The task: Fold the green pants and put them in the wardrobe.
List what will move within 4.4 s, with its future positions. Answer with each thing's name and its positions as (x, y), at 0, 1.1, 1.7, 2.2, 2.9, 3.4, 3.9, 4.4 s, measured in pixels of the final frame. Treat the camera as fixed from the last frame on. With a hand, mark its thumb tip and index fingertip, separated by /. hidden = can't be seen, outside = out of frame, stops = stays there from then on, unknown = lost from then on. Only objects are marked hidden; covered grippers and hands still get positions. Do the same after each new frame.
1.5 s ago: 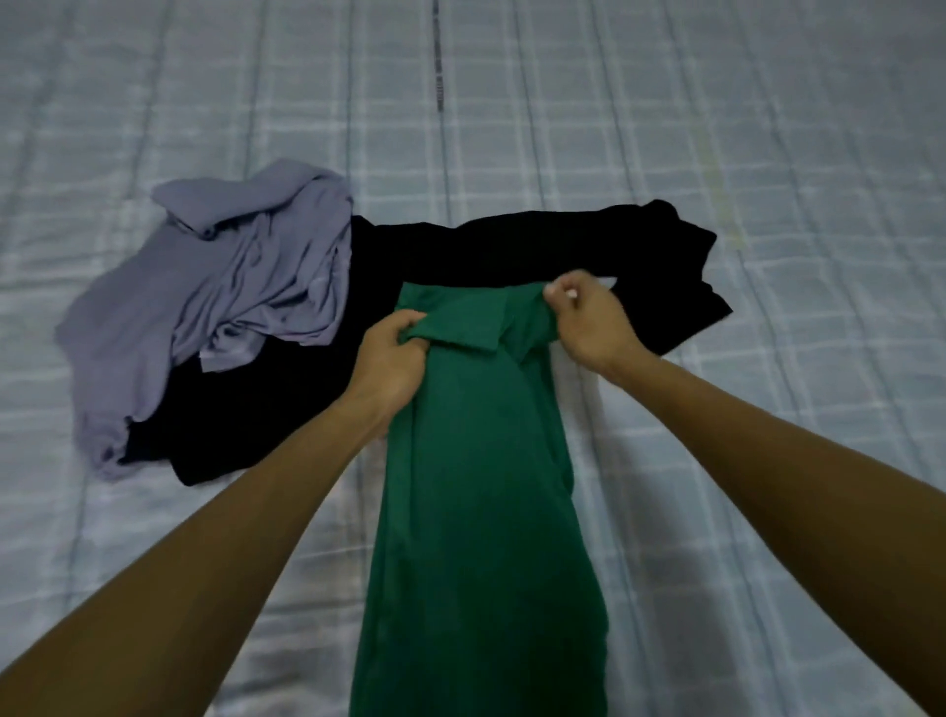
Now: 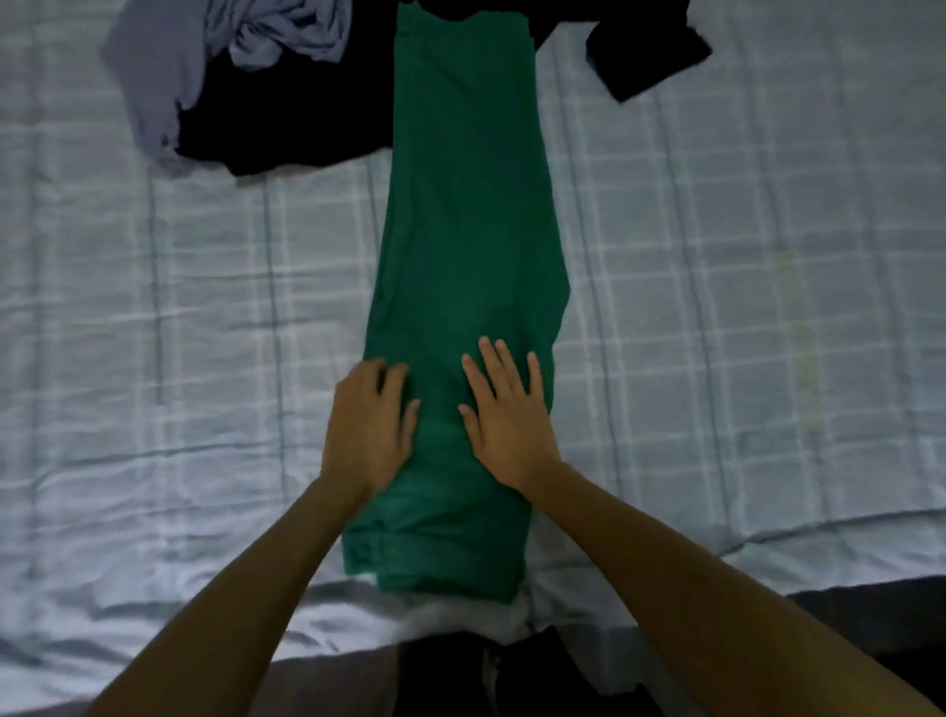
green pants: (461, 318) (487, 327) (475, 285) (467, 352) (466, 292) (447, 309) (458, 288) (458, 271)
left hand: (416, 395)/(401, 370) (437, 467)/(427, 445) (443, 468)/(453, 408) (456, 497)/(442, 493) (414, 420)/(432, 370) (383, 260)/(384, 272) (461, 386)/(445, 301) (413, 355)/(443, 297)
right hand: (463, 405)/(472, 363) (530, 432)/(526, 413) (489, 473)/(478, 414) (514, 484)/(525, 486) (513, 403)/(499, 368) (538, 281)/(511, 255) (463, 364)/(472, 278) (502, 328)/(489, 278)

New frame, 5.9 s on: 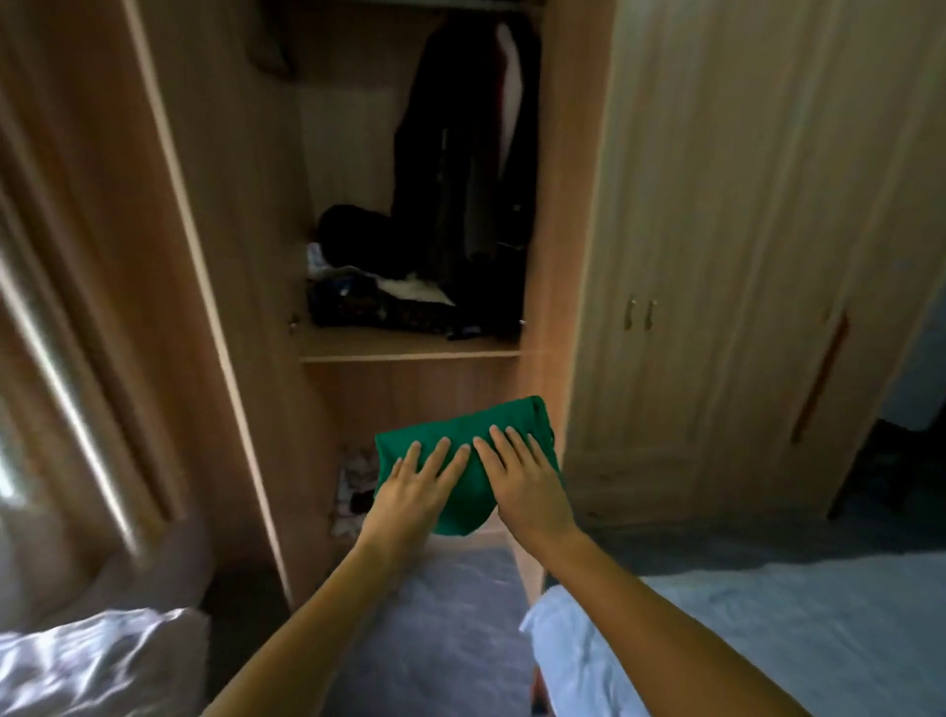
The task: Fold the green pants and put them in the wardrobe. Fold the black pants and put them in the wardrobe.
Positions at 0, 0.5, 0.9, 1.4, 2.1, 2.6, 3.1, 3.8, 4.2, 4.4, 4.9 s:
green pants: (467, 455) (372, 371) (399, 337) (376, 331) (355, 344) (348, 339) (343, 319) (349, 328) (349, 328) hidden hidden
left hand: (412, 545)/(451, 464) (333, 430)/(359, 374) (371, 379)/(387, 340) (353, 357)/(366, 331) (341, 381)/(342, 366) (338, 354)/(340, 338) (354, 331)/(350, 332) (428, 338)/(418, 339) (465, 366)/(464, 378) (497, 415)/(502, 418) (685, 588)/(705, 584)
right hand: (501, 481)/(487, 446) (404, 393)/(389, 360) (423, 356)/(411, 328) (397, 343)/(385, 322) (367, 354)/(365, 336) (361, 355)/(354, 338) (368, 325)/(366, 319) (446, 336)/(448, 331) (513, 392)/(517, 392) (542, 443)/(552, 448) (754, 692)/(775, 695)

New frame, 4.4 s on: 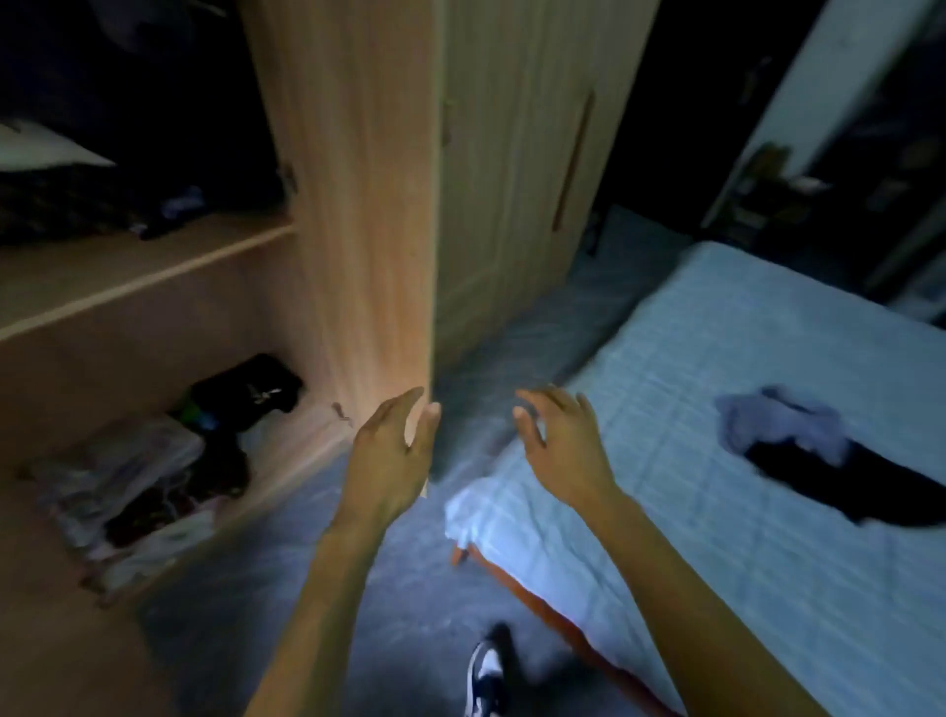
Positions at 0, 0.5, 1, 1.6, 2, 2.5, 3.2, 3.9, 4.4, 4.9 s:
black pants: (857, 480) (857, 480) (857, 480) (857, 480) (857, 480) (857, 480) (914, 460) outside outside outside
left hand: (437, 406)/(421, 393) (837, 537)/(810, 502) outside (900, 498)/(897, 484) (813, 465)/(801, 454) (795, 462)/(766, 436) (905, 432)/(887, 431) outside outside outside
right hand: (518, 410)/(515, 401) (908, 590)/(891, 566) outside outside (883, 488)/(871, 483) (860, 477)/(848, 475) (932, 448)/(926, 435) outside outside outside

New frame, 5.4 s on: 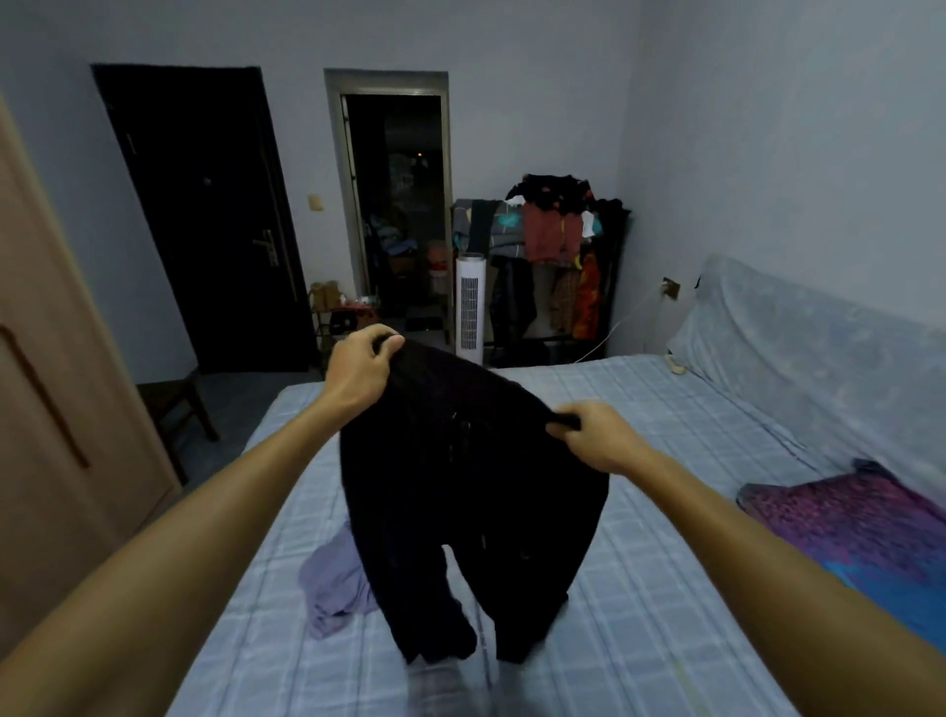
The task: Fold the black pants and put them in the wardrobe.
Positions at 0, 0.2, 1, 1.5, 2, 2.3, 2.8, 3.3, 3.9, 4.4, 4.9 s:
black pants: (470, 495) (444, 511) (468, 495) (486, 437) (488, 299) (493, 267) (502, 487) (525, 716) outside outside outside
left hand: (399, 333)/(402, 341) (357, 335)/(360, 344) (384, 386)/(388, 371) (413, 348)/(420, 340) (423, 177)/(425, 168) (423, 140)/(422, 139) (420, 468)/(425, 463) outside outside outside outside
right hand: (544, 427)/(544, 423) (496, 441)/(504, 405) (592, 373)/(569, 363) (581, 344)/(567, 339) (569, 180)/(557, 174) (590, 153)/(575, 142) (618, 472)/(598, 452) outside outside outside outside

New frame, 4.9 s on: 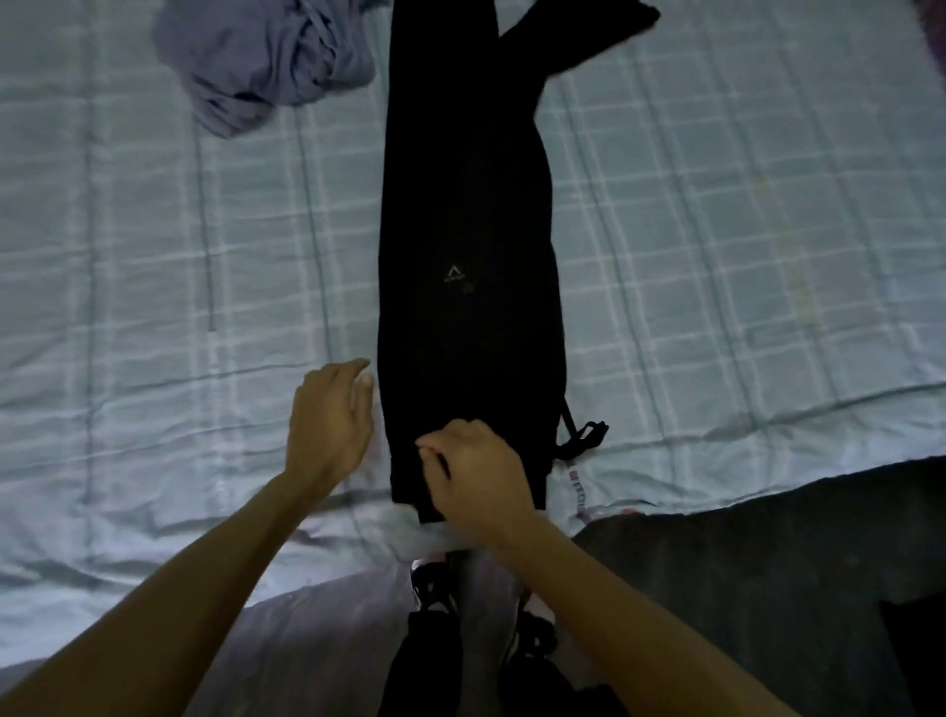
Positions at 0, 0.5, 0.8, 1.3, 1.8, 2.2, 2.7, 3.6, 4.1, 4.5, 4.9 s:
black pants: (467, 237) (471, 230) (474, 212) (484, 166) (473, 106) (473, 66) (459, 89) (455, 124) (456, 164) (469, 217) (463, 254)
left hand: (366, 372)/(370, 381) (428, 314)/(417, 281) (459, 225)/(450, 195) (519, 71)/(507, 35) outside outside outside (412, 93)/(411, 98) (367, 163)/(364, 163) (454, 309)/(443, 285) (461, 474)/(448, 419)
right hand: (429, 446)/(425, 447) (474, 412)/(482, 404) (501, 277)/(496, 278) (559, 93)/(561, 84) (577, 45)/(578, 22) outside outside (442, 20)/outside (432, 163)/(433, 128) (458, 251)/(459, 216) (464, 396)/(474, 356)

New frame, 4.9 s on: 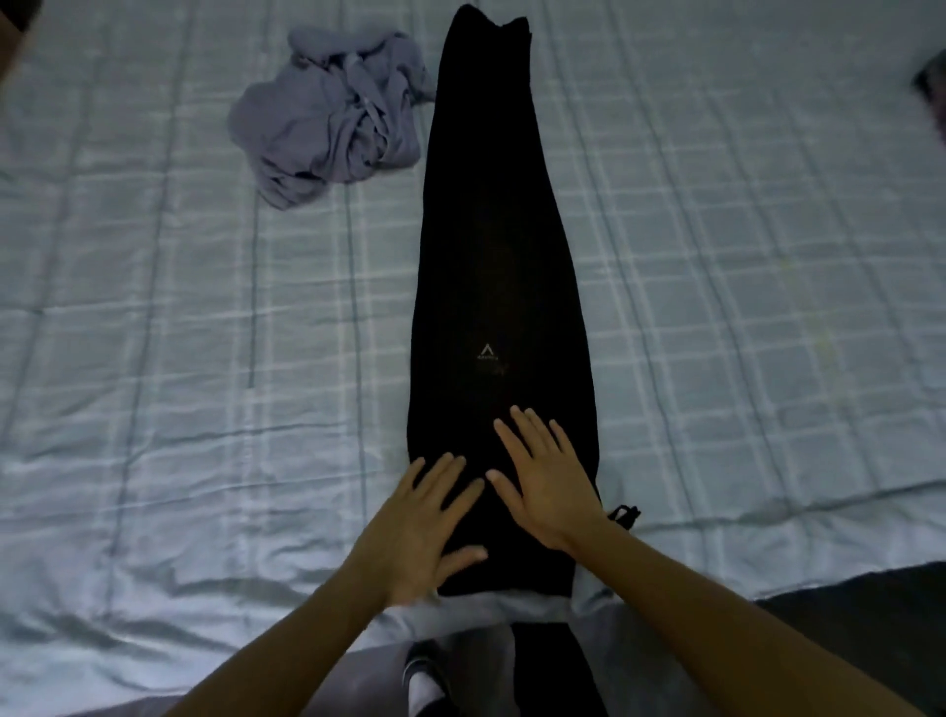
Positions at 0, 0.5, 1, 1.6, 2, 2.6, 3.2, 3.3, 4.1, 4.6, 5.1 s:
black pants: (495, 325) (503, 320) (507, 284) (492, 262) (494, 336) (492, 288) (494, 313) (498, 350) (479, 290) (481, 242) (484, 264)
left hand: (485, 548)/(472, 486) (470, 542)/(484, 502) (443, 326)/(446, 272) (446, 427)/(465, 372) (477, 480)/(469, 475) (460, 422)/(458, 353) (471, 418)/(480, 415) (483, 444)/(477, 437) (461, 398)/(459, 325) (458, 318)/(459, 257) (472, 275)/(452, 243)
right hand: (491, 465)/(501, 423) (535, 582)/(519, 508) (589, 332)/(586, 284) (512, 421)/(502, 374) (521, 473)/(525, 477) (499, 392)/(495, 327) (522, 420)/(521, 419) (541, 430)/(547, 423) (511, 380)/(496, 320) (515, 296)/(496, 243) (479, 276)/(478, 244)

